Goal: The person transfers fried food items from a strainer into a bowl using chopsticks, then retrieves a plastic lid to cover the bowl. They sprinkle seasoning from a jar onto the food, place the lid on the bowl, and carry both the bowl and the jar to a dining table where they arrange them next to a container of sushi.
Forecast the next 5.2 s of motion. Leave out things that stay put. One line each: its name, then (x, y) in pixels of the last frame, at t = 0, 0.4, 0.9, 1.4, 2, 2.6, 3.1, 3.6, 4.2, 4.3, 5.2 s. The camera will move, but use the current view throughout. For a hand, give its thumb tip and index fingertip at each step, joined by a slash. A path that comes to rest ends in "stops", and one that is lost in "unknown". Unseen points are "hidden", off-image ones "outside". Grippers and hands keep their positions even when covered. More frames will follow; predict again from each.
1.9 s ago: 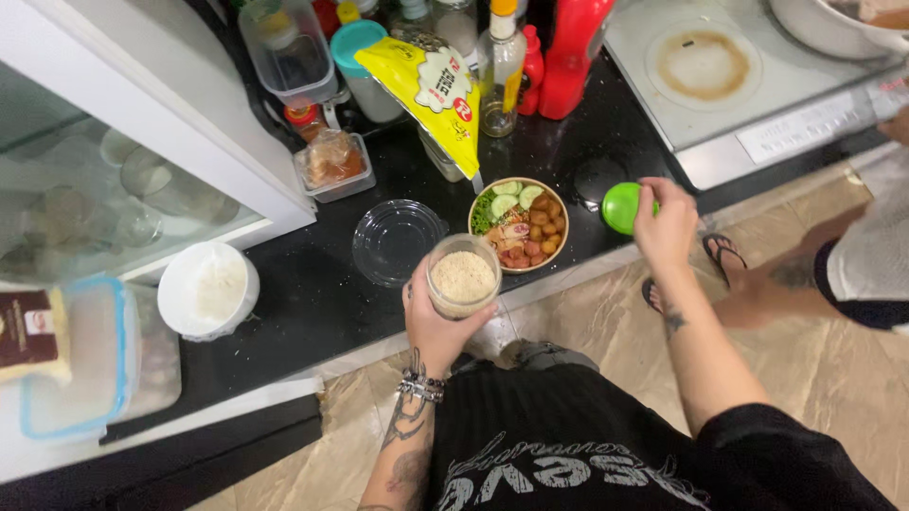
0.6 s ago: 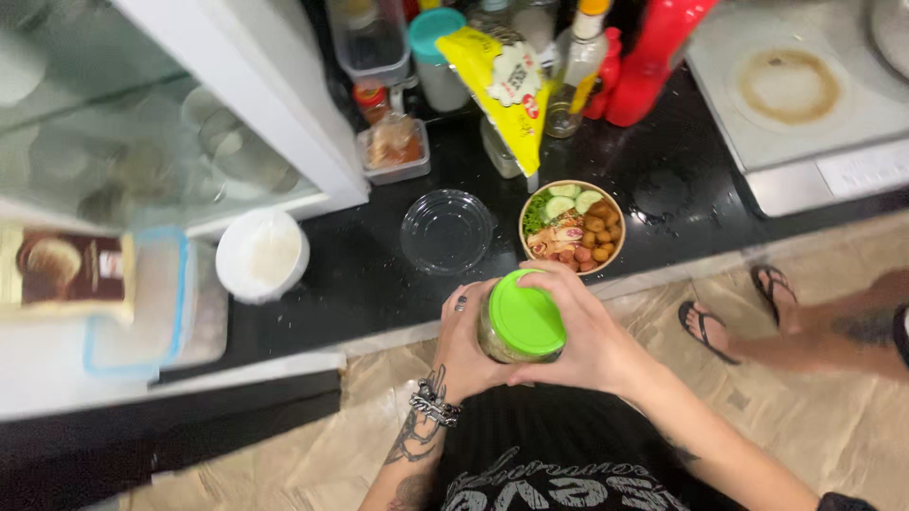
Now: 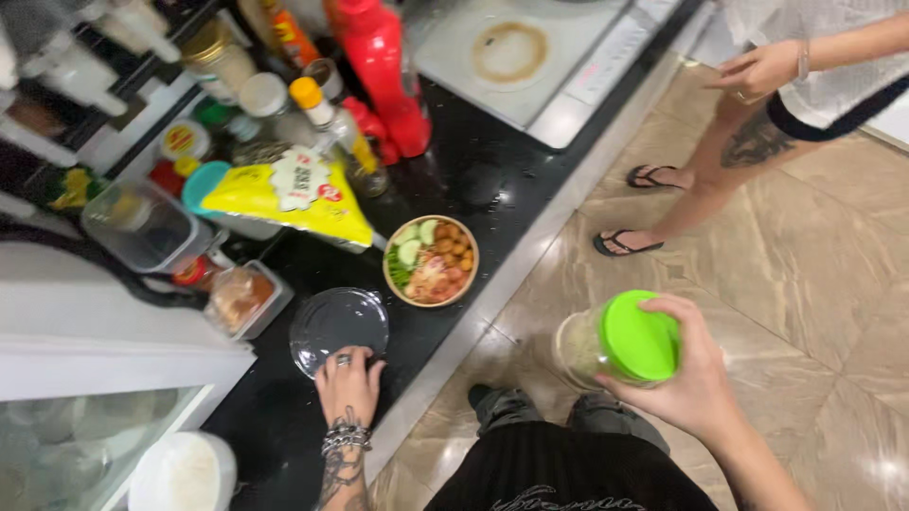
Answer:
clear jar of sesame seeds: (599, 346) (633, 291) (501, 199) (506, 191) stops
green jar lid: (641, 336) (667, 280) (504, 177) stops
paper bowl of fried food and cucumber: (430, 261) (430, 261) (430, 261) (430, 261) (440, 266) (444, 266) (450, 270) (450, 279) (454, 283) (454, 285) (462, 293)
round clear plastic lid: (339, 334) (308, 339) (423, 260) (441, 271) (449, 273) (456, 274) (461, 277) (460, 286) (460, 287) (459, 289) (465, 296)
left hand: (377, 363)/(367, 354) (287, 381)/(282, 381) (375, 283)/(381, 277) (396, 283)/(396, 283) (401, 283)/(405, 292) (405, 262)/(416, 254) (411, 259)/(423, 257) (417, 256)/(428, 257) (418, 257)/(424, 259) (417, 257)/(424, 258) (418, 276)/(416, 278)
right hand: (603, 376)/(649, 304) (601, 303)/(637, 241) (490, 216)/(512, 151) (486, 257)/(487, 244) (485, 247)/(477, 240) (470, 224)/(460, 229) (461, 224)/(460, 232) (457, 235)/(457, 236) (441, 239)/(444, 248) (433, 242)/(439, 250) (425, 261)/(428, 264)

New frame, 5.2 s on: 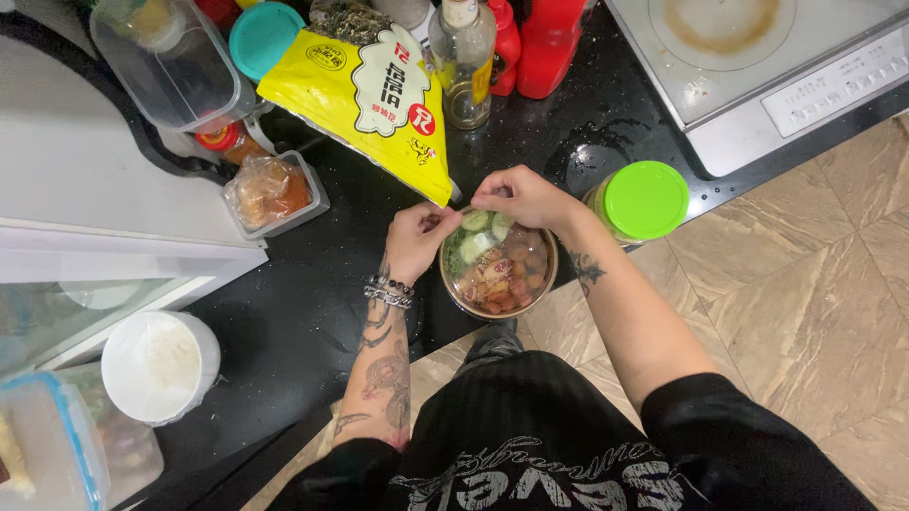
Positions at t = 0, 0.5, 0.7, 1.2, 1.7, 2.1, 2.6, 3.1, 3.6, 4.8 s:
clear jar of sesame seeds: (626, 207) (626, 207) (626, 207) (626, 207) (626, 207) (626, 207) (626, 207) (617, 221) outside outside
green jar lid: (646, 199) (646, 199) (646, 199) (646, 199) (646, 199) (646, 199) (646, 199) (641, 212) outside outside
paper bowl of fried food and cucumber: (498, 263) (501, 261) (501, 263) (505, 259) (498, 250) (498, 255) (458, 275) (463, 287) (667, 394) outside
round clear plastic lid: (498, 261) (501, 260) (501, 261) (505, 258) (498, 249) (498, 253) (459, 273) (464, 286) (669, 394) outside
left hand: (459, 218)/(455, 216) (458, 218)/(453, 217) (464, 215)/(462, 213) (445, 228)/(452, 225) (431, 239)/(448, 225) (446, 246)/(452, 217) (391, 263)/(429, 247) (398, 243)/(433, 235) (621, 298)/(645, 314) outside
right hand: (473, 204)/(473, 207) (472, 205)/(466, 208) (468, 211)/(465, 213) (499, 190)/(507, 173) (579, 323)/(589, 309) (547, 261)/(543, 239) (594, 280)/(620, 260) (538, 208)/(628, 187) (721, 439)/(807, 510) outside

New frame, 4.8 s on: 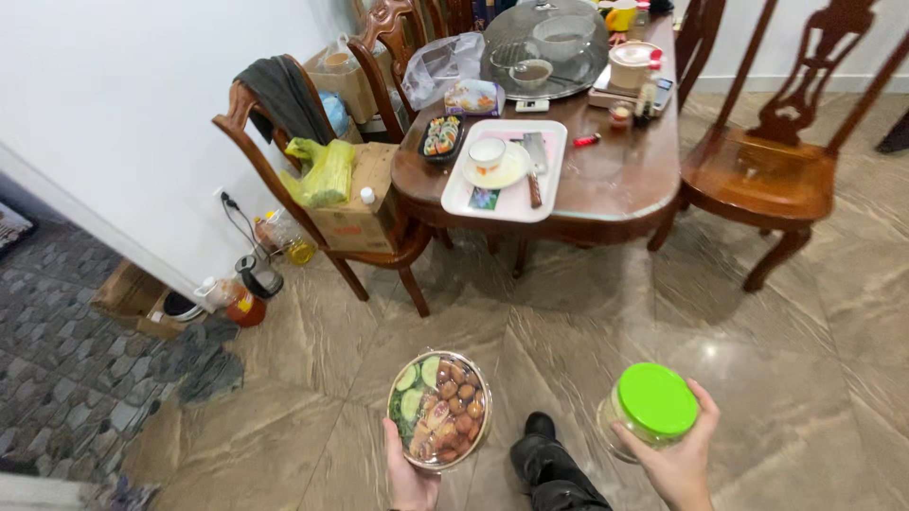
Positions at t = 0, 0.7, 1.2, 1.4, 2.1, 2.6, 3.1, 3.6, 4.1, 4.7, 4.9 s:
clear jar of sesame seeds: (638, 416) (496, 186) (469, 178) (443, 151) (360, 106) (392, 138) (404, 157) (369, 151) (379, 146) (386, 146) (392, 144)
green jar lid: (658, 399) (512, 177) (484, 170) (457, 146) (357, 83) (396, 129) (427, 134) (446, 177) (409, 138) stops
paper bowl of fried food and cucumber: (439, 410) (409, 214) (423, 193) (410, 160) stops
round clear plastic lid: (439, 409) (409, 213) (423, 192) (410, 159) stops
left hand: (386, 424)/(419, 400) (394, 254)/(405, 250) (424, 244)/(430, 246) (414, 229)/(410, 229) (384, 190)/(412, 188) (423, 197)/(428, 182) (435, 223)/(430, 190) (400, 223)/(388, 196) (411, 223)/(407, 181) (421, 218)/(416, 177) (427, 212)/(415, 180)
right hand: (617, 425)/(690, 382) (514, 245)/(571, 205) (486, 235)/(547, 211) (461, 221)/(519, 186) (366, 164)/(395, 132) (409, 180)/(428, 152) (437, 162)/(459, 154) (475, 184)/(477, 198) (405, 199)/(405, 193) (417, 198)/(418, 195) (454, 177)/(457, 175)

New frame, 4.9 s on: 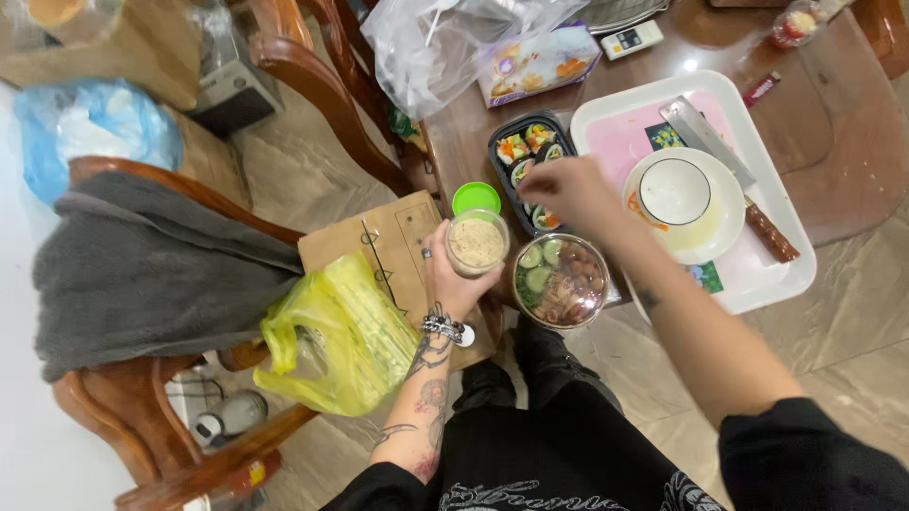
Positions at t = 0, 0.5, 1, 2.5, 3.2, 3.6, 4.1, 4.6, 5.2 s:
clear jar of sesame seeds: (476, 243) (447, 262) (439, 267) (450, 264) (449, 269) (451, 265) (454, 261) (456, 263) (461, 258)
left hand: (500, 268)/(445, 222) (478, 276)/(414, 250) (471, 277)/(406, 258) (481, 276)/(416, 252) (482, 278)/(418, 258) (483, 275)/(419, 254) (487, 271)/(422, 252) stops
right hand: (527, 204)/(523, 195) (539, 216)/(537, 214) (542, 226)/(539, 224) (532, 161)/(531, 157) (539, 174)/(538, 169) (554, 207)/(550, 199) (516, 186)/(513, 180) (511, 181)/(509, 173) (533, 223)/(521, 213)

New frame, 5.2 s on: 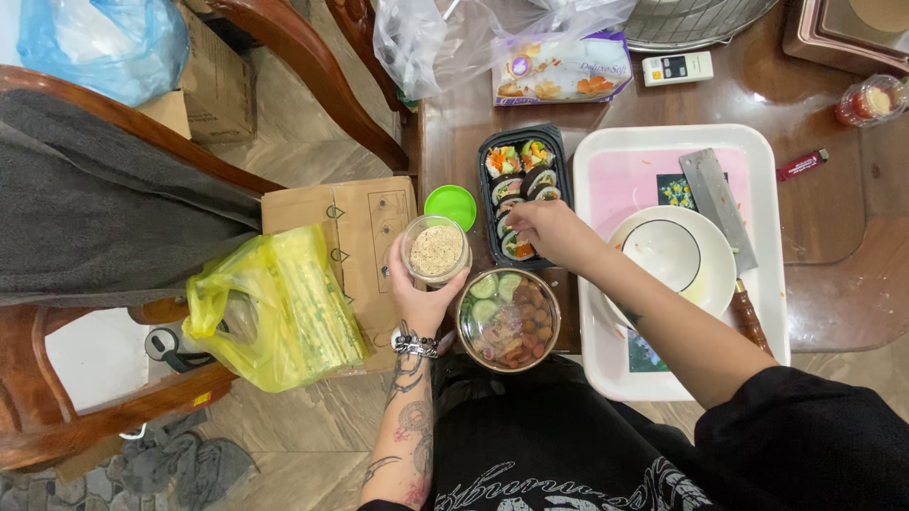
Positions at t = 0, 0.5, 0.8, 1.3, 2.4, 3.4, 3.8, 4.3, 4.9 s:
clear jar of sesame seeds: (436, 251) (427, 254) (408, 266) (383, 292) (386, 362) (376, 372) (430, 260) (443, 212) (451, 209)
green jar lid: (450, 207) (450, 207) (450, 207) (450, 196) (402, 339) (387, 373) (448, 234) (451, 194) (445, 195)
left hand: (465, 271)/(404, 234) (454, 274)/(397, 234) (434, 284)/(377, 242) (412, 307)/(356, 260) (432, 341)/(416, 260) (434, 321)/(461, 227) (471, 260)/(439, 190) (474, 220)/(424, 171) (419, 259)/(362, 246)
right hand: (520, 235)/(511, 222) (520, 242)/(509, 235) (519, 237)/(517, 224) (439, 234)/(423, 189) (415, 347)/(443, 268) (410, 314)/(414, 259) (477, 231)/(502, 216) (577, 241)/(584, 249) (521, 150)/(523, 137)

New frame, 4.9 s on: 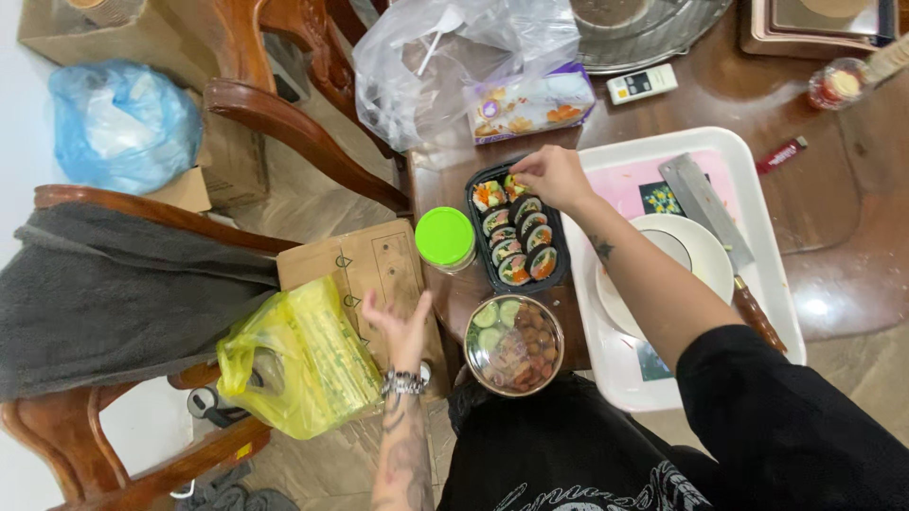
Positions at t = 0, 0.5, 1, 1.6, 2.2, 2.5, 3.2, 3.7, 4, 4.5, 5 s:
black tray of sushi rolls: (516, 227) (516, 227) (509, 230) (511, 231) (532, 210) (550, 193) (615, 188) (610, 193) (537, 203) (508, 218) (518, 224)
rectangular clear plastic lid: hidden hidden hidden hidden (502, 229) (502, 229) (502, 231) (472, 176) (329, 219) (360, 277) (495, 206)
left hand: (430, 292)/(375, 286) (472, 268)/(466, 267) (490, 247)/(476, 260) (484, 244)/(494, 248) (495, 228)/(505, 226) (500, 216)/(503, 211) (491, 257)/(468, 260) (451, 226)/(446, 237) (339, 286)/(337, 290) (354, 340)/(338, 326) (512, 253)/(479, 233)
right hand: (511, 176)/(512, 163) (513, 185)/(523, 181) (529, 204)/(536, 194) (536, 204)/(539, 191) (558, 183)/(562, 173) (585, 166)/(561, 169) (670, 168)/(626, 168) (662, 172)/(619, 172) (580, 176)/(543, 183) (538, 186)/(522, 191) (570, 184)/(559, 159)

